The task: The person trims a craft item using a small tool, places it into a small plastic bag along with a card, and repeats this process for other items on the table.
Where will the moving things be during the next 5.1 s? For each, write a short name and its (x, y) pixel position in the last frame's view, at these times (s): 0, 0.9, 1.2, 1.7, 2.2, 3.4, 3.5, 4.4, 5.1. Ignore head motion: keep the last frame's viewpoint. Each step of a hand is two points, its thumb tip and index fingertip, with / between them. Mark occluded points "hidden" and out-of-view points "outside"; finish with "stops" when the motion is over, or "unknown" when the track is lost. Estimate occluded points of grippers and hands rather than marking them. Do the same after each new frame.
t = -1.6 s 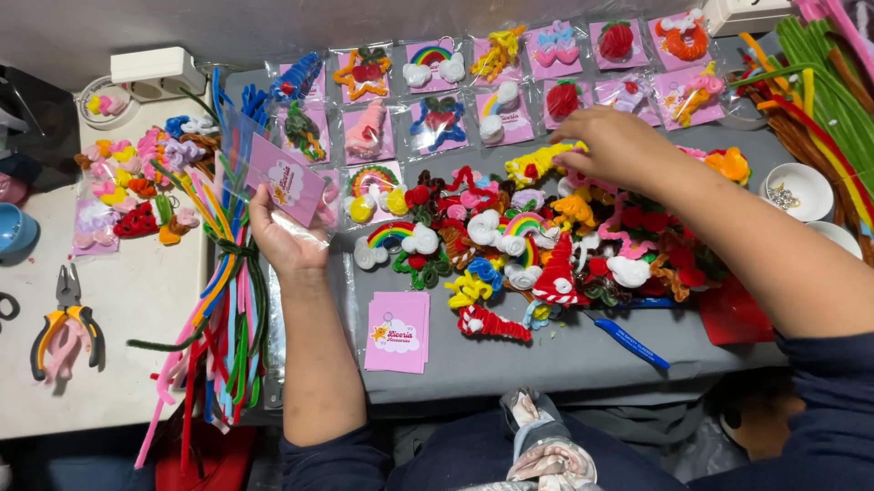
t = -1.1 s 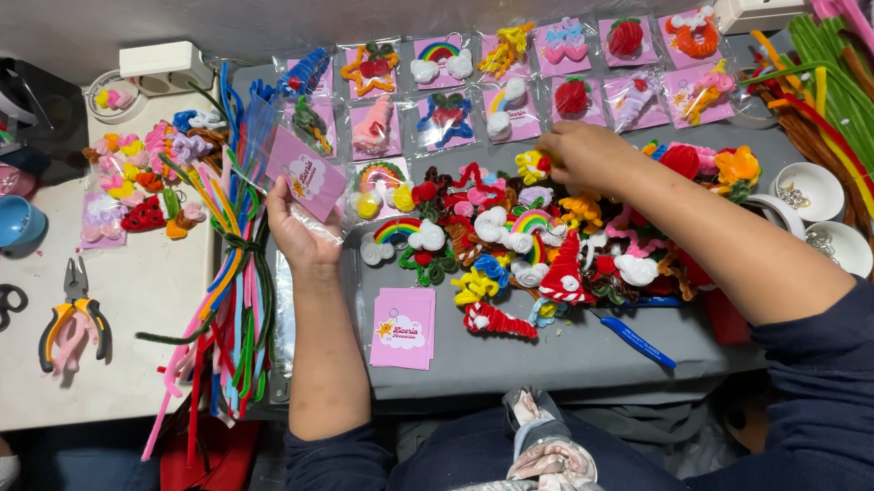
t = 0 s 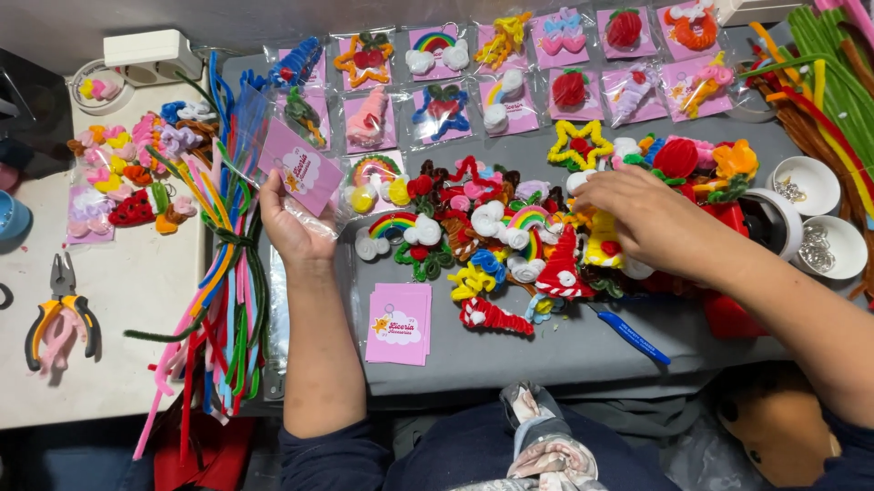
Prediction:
clear plastic bag with pink card: (296, 168) (241, 146) (258, 142) (271, 152) (277, 152) (287, 152) (288, 152) (428, 178) (468, 213)
brown pipe-cleaner cake slice: (460, 239) (460, 239) (460, 239) (452, 229) (457, 226) (564, 375) (551, 353) (573, 218) (551, 190)
yellow pipe-cleaner cake slice: (602, 239) (620, 237) stops
red and white pipe-cleaner cake slice: (563, 267) (569, 284) (564, 283) (564, 274) (564, 263) stops
pipe-cleaner rainbow with white clouds: (523, 224) (531, 274) (526, 272) (529, 262) (532, 250) stops
left hand: (276, 172)/(283, 159) (214, 154)/(222, 141) (236, 148)/(246, 136) (248, 161)/(257, 147) (253, 162)/(263, 149) (265, 161)/(278, 145) (265, 161)/(282, 144) (405, 164)/(404, 145) (448, 200)/(412, 146)
right hand: (621, 225)/(574, 205) (511, 253)/(501, 196) (503, 252)/(498, 194) (464, 265)/(449, 267) (451, 259)/(468, 239) (581, 387)/(566, 369) (565, 368)/(558, 344) (587, 233)/(580, 194) (566, 203)/(560, 166)

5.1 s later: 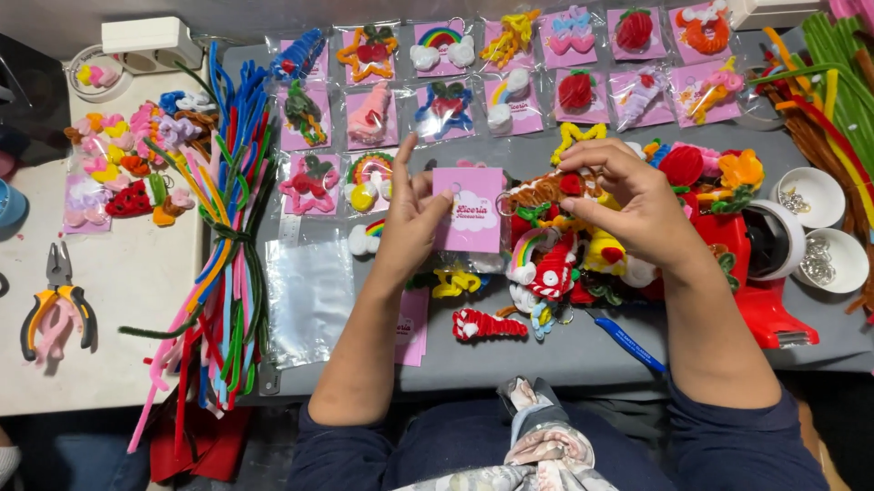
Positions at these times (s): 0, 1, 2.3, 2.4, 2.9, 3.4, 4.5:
clear plastic bag with pink card: (467, 209) (489, 228) stops
brown pipe-cleaner cake slice: (552, 190) (547, 266) (544, 304) (541, 306) (527, 305) (519, 299) (511, 308)
metal key ring: (507, 205) hidden hidden hidden (564, 306) hidden hidden
left hand: (447, 195)/(412, 139) (536, 273)/(536, 226) (554, 307)/(565, 277) (555, 309)/(567, 279) (551, 324)/(552, 297) (545, 309)/(541, 292) (540, 323)/(541, 306)
right hand: (566, 203)/(561, 164) (556, 291)/(585, 265) (568, 279)/(566, 296) (566, 285)/(563, 302) (565, 286)/(565, 308) (561, 297)/(553, 290) (551, 321)/(541, 322)

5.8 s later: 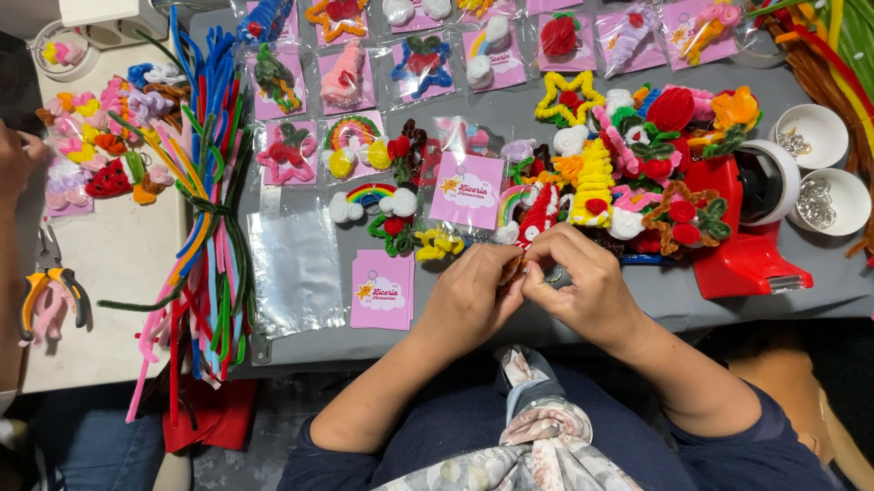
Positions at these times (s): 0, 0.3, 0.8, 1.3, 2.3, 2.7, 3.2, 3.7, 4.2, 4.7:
brown pipe-cleaner cake slice: (509, 270) (500, 275) (499, 274) (496, 272) (539, 267) (563, 267) (491, 256) (447, 234) (462, 260) (462, 271)
blue-handled cutters: (642, 259) (642, 259) (642, 259) (642, 259) (642, 259) (642, 259) (642, 259) (642, 259) (642, 259) (614, 290)
metal key ring: hidden hidden hidden hidden hidden hidden (873, 243) (822, 254) stops
left hand: (522, 273)/(523, 250) (522, 284)/(501, 254) (518, 286)/(505, 254) (512, 285)/(501, 256) (552, 282)/(542, 251) (581, 281)/(576, 250) (512, 265)/(488, 242) (453, 231)/(446, 211) (467, 241)/(461, 232) (455, 236)/(472, 242)
right hand: (527, 256)/(529, 266) (539, 241)/(526, 234) (524, 245)/(511, 240) (515, 248)/(503, 247) (574, 240)/(564, 237) (602, 248)/(587, 248) outside (869, 241)/(871, 252) (618, 320)/(643, 252) (633, 340)/(629, 267)

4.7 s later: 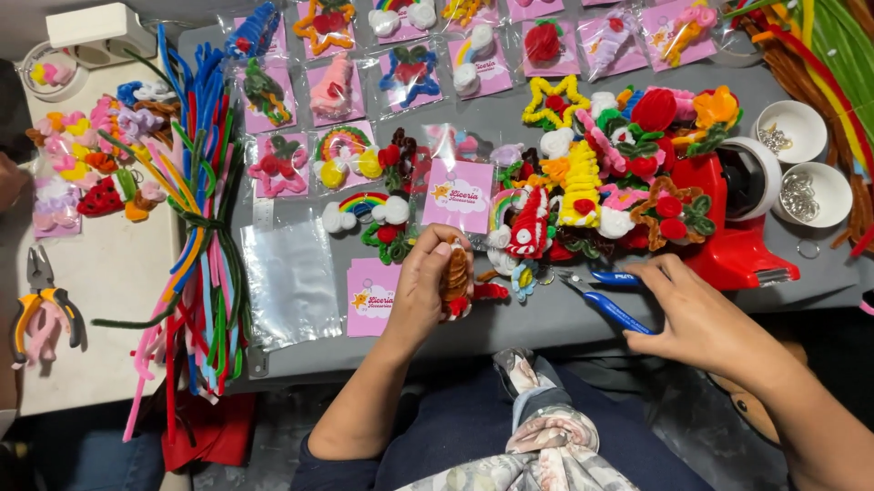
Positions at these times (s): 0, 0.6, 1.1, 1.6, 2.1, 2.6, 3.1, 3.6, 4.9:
brown pipe-cleaner cake slice: (456, 280) (473, 309) (480, 308) (483, 304) (474, 298) (447, 279) (461, 258) (478, 243) (527, 250)
blue-handled cutters: (605, 293) (562, 282) (557, 283) (602, 277) (606, 282) (590, 295) (598, 285) (598, 293) (598, 293)
left hand: (448, 245)/(466, 250) (480, 285)/(481, 262) (494, 297)/(489, 270) (493, 293)/(488, 268) (469, 263)/(484, 255) (445, 237)/(467, 233) (433, 233)/(441, 226) (443, 227)/(451, 216) (482, 237)/(479, 235)
right hand: (628, 341)/(622, 269) (563, 308)/(577, 245) (548, 304)/(567, 242) (573, 283)/(590, 253) (592, 300)/(593, 266) (593, 319)/(605, 273) (594, 300)/(624, 255) (588, 299)/(616, 263) (590, 304)/(606, 308)

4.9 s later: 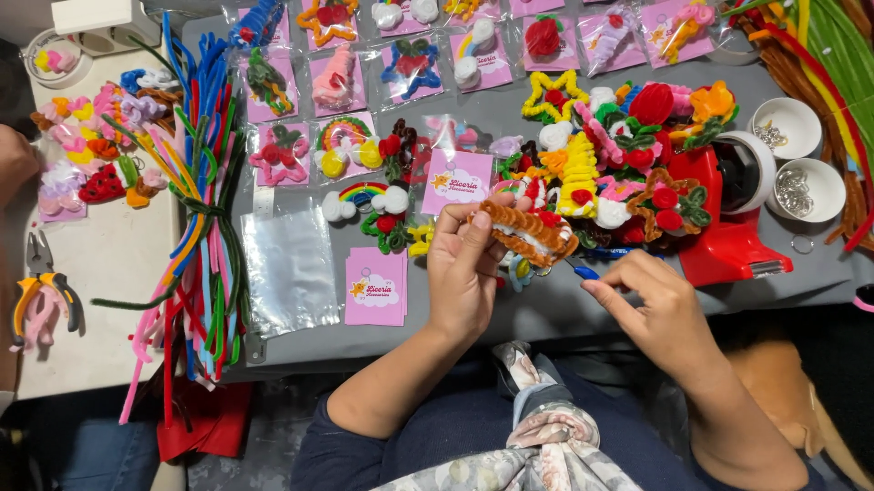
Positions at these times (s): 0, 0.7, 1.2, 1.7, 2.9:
left hand: (483, 218)/(480, 216) (526, 247)/(519, 239) (492, 226)/(486, 221) (508, 234)/(502, 231) (504, 234)/(498, 228)
right hand: (589, 287)/(605, 291) (545, 253)/(551, 253) (586, 290)/(591, 289) (577, 274)/(576, 261) (551, 257)/(536, 242)

